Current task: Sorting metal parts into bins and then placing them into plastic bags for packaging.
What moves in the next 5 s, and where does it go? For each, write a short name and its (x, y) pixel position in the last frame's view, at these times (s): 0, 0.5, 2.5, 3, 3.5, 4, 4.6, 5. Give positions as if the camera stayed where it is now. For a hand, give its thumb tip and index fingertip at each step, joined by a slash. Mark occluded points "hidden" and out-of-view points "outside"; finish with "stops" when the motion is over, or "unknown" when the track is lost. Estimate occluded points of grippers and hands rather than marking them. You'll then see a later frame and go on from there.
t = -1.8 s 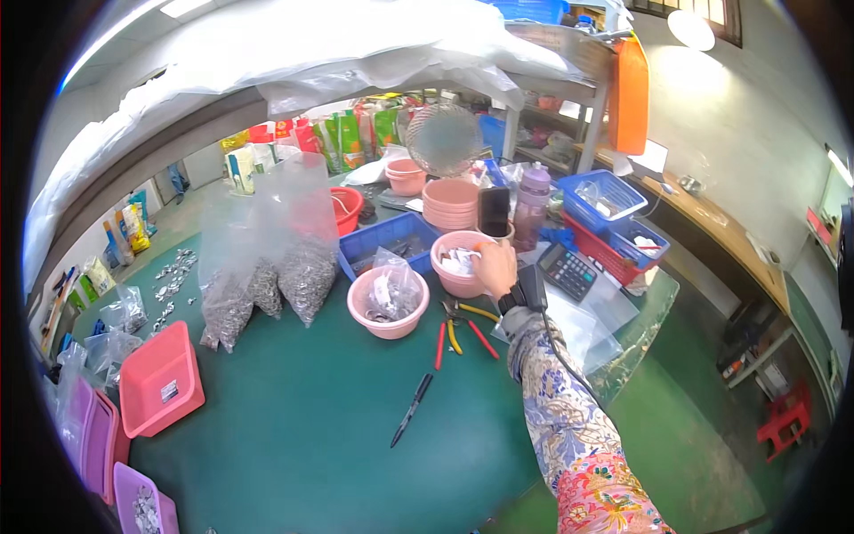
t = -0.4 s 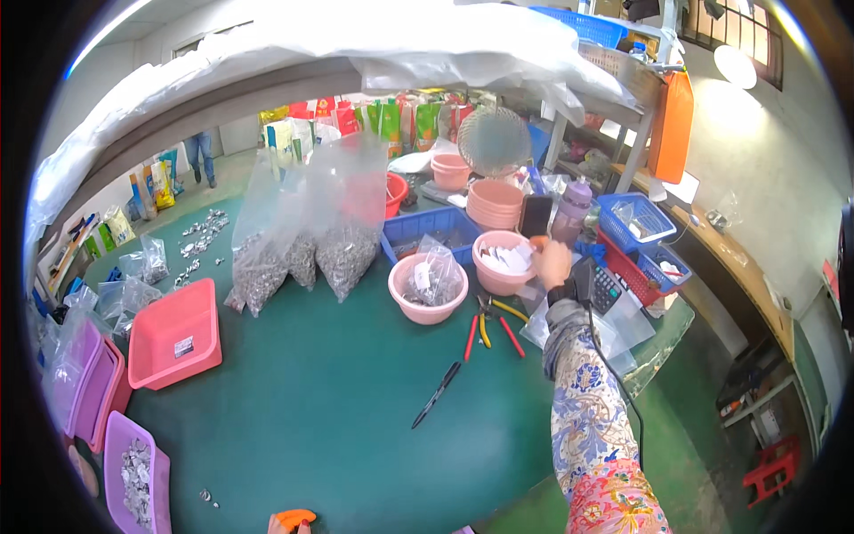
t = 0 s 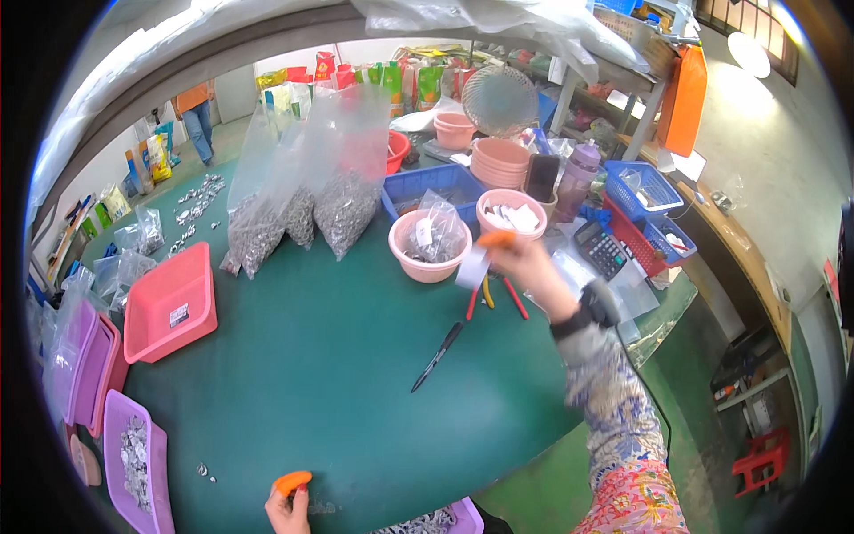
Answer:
small white paper label: (472, 268) (395, 439) (384, 434) (386, 433) (402, 422) (460, 356) stops
black marker pen: (438, 356) (432, 360) (432, 423) (437, 421) hidden hidden (506, 336) (506, 336)
purple basket of metal hooks: (427, 523) (427, 523) (427, 523) (427, 523) (427, 523) (427, 523) (427, 523) (394, 530)
left hand: (304, 489)/(304, 477) (411, 494)/(395, 457) (403, 486)/(380, 451) (404, 484)/(383, 451) (415, 474)/(389, 439) (376, 465)/(350, 432) outside outside/(325, 531)
right hand: (489, 256)/(481, 245) (456, 361)/(431, 347) (392, 417)/(404, 425) (396, 412)/(408, 423) (517, 325)/(509, 310) (494, 367)/(477, 345) (492, 411)/(493, 397) (463, 503)/(459, 494)

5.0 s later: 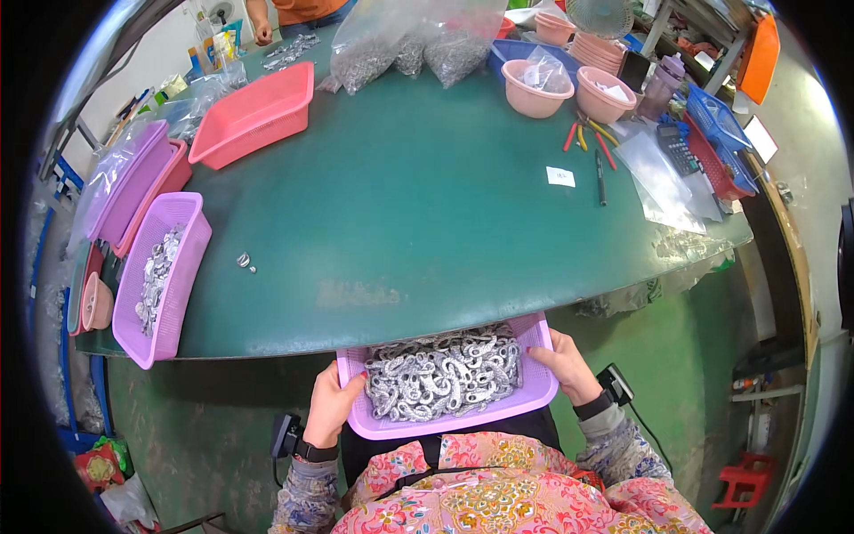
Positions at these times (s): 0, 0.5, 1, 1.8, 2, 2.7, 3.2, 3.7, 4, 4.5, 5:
purple basket of metal hooks: (444, 374) (577, 409) (510, 309) (416, 255) (416, 255) (416, 255) (416, 255) (416, 255) (416, 255) (413, 247) (410, 246)
left hand: (363, 374)/(362, 368) (493, 413)/(502, 396) (385, 326)/(398, 291) (388, 321)/(411, 252) (403, 308)/(417, 249) (343, 234)/(360, 200) (365, 323)/(372, 251) (355, 241)/(355, 212) (350, 243)/(354, 211) (306, 254)/(326, 201) (306, 254)/(327, 203)
right hand: (528, 350)/(523, 342) (663, 431)/(662, 406) (634, 336)/(628, 304) (510, 293)/(445, 246) (489, 295)/(435, 253) (466, 196)/(446, 181) (436, 187)/(413, 179) (439, 300)/(405, 290) (478, 253)/(466, 240) (400, 307)/(365, 291) (499, 242)/(451, 241)

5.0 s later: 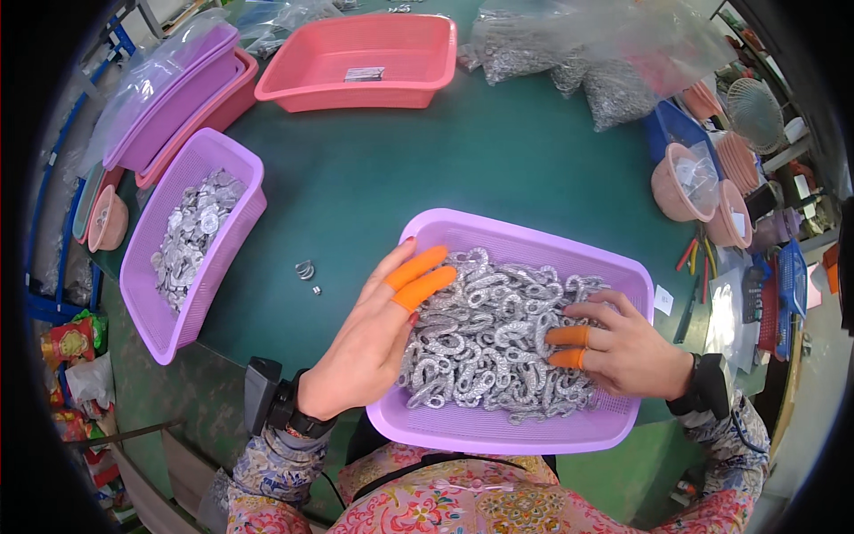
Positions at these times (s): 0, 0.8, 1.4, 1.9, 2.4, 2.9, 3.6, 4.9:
right hand: (594, 370)/(559, 362) (543, 398)/(513, 393) (549, 388)/(524, 372) (522, 407)/(486, 393) (525, 384)/(490, 377) (486, 389)/(445, 378) (469, 409)/(424, 394) (640, 346)/(648, 318)

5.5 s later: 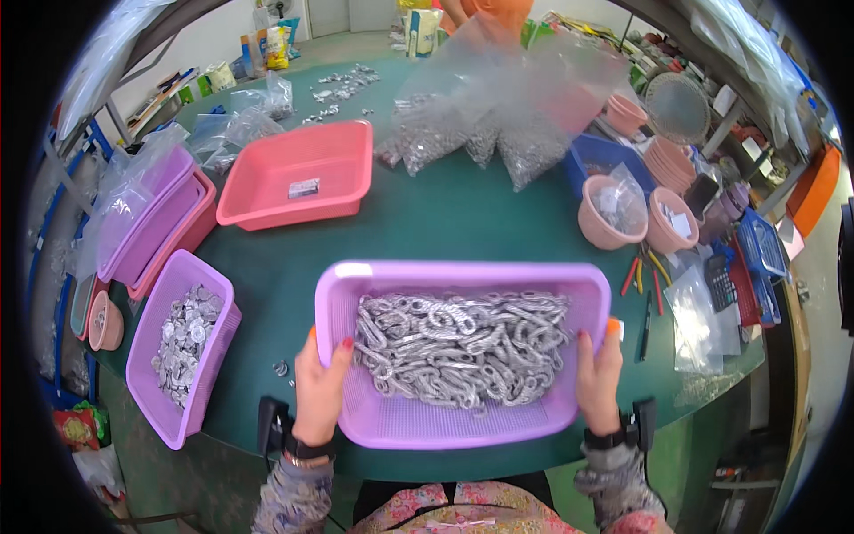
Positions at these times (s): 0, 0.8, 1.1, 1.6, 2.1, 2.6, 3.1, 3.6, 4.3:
purple basket of metal hooks: (462, 352) (461, 343) (461, 359) (484, 383) (497, 378) (460, 387) (459, 403) (451, 357) (442, 366)
left hand: (352, 341)/(349, 319) (355, 326)/(354, 304) (352, 362)/(348, 328) (333, 438)/(339, 429) (313, 401)/(325, 406) (345, 424)/(339, 412) (357, 418)/(347, 391) (369, 374)/(365, 353) (372, 448)/(363, 418)
right hand: (583, 329)/(591, 320) (574, 319)/(581, 311) (558, 334)/(566, 318) (561, 411)/(553, 419) (584, 383)/(575, 400) (567, 406)/(573, 391) (565, 382)/(572, 348) (589, 295)/(593, 268) (279, 261)/(264, 250)

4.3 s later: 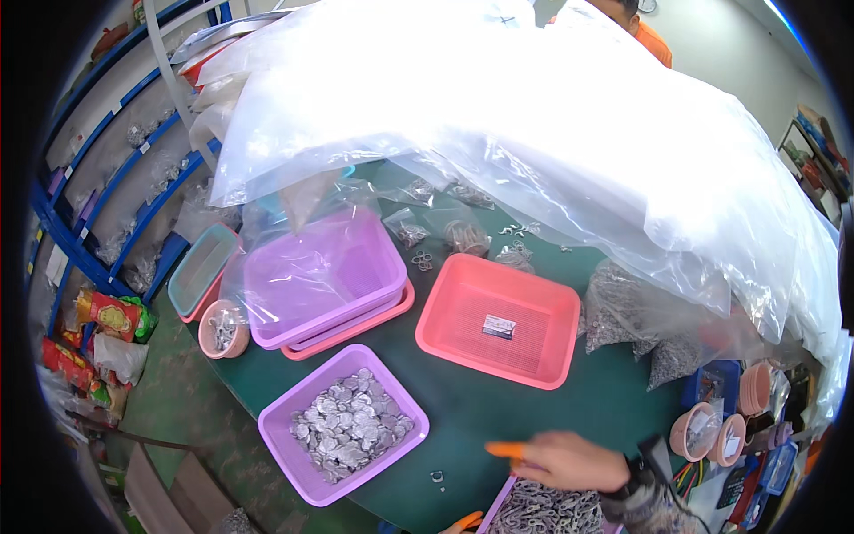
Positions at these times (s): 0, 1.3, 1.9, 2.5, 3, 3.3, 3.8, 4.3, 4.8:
clear plastic bag: hidden hidden hidden hidden hidden hidden (588, 468) (560, 480) (584, 489)
left hand: outside/(475, 515) (451, 478)/(435, 466) (415, 533)/(403, 520) (448, 508)/(449, 500) (461, 490)/(466, 482) (495, 493)/(499, 481) (501, 509)/(545, 479) (519, 505)/(530, 493) outside/(593, 507)

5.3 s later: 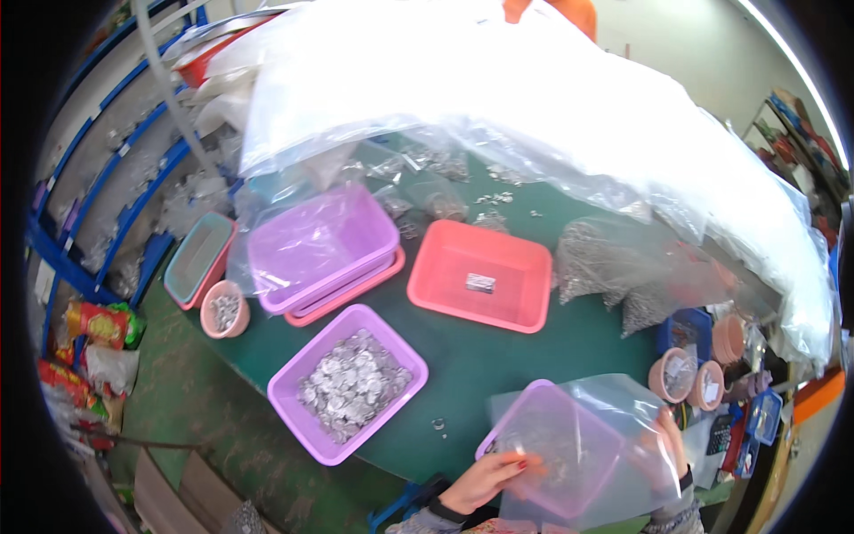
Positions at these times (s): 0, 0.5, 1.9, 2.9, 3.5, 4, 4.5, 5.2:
clear plastic bag: (584, 450) (467, 445) (608, 422) (518, 351) (513, 333) (556, 313) (550, 328) (562, 350)
left hand: (521, 464)/(540, 460) (459, 476)/(454, 483) (543, 459)/(533, 462) (500, 414)/(494, 409) (525, 398)/(517, 392) (522, 403)/(519, 388) (513, 388)/(510, 379) (512, 401)/(504, 387)
right hand: (669, 408)/(649, 420) (617, 228)/(617, 222) (642, 429)/(649, 421) (558, 383)/(554, 383) (561, 363)/(563, 356) (576, 398)/(577, 383) (569, 391)/(567, 375) (579, 402)/(580, 390)

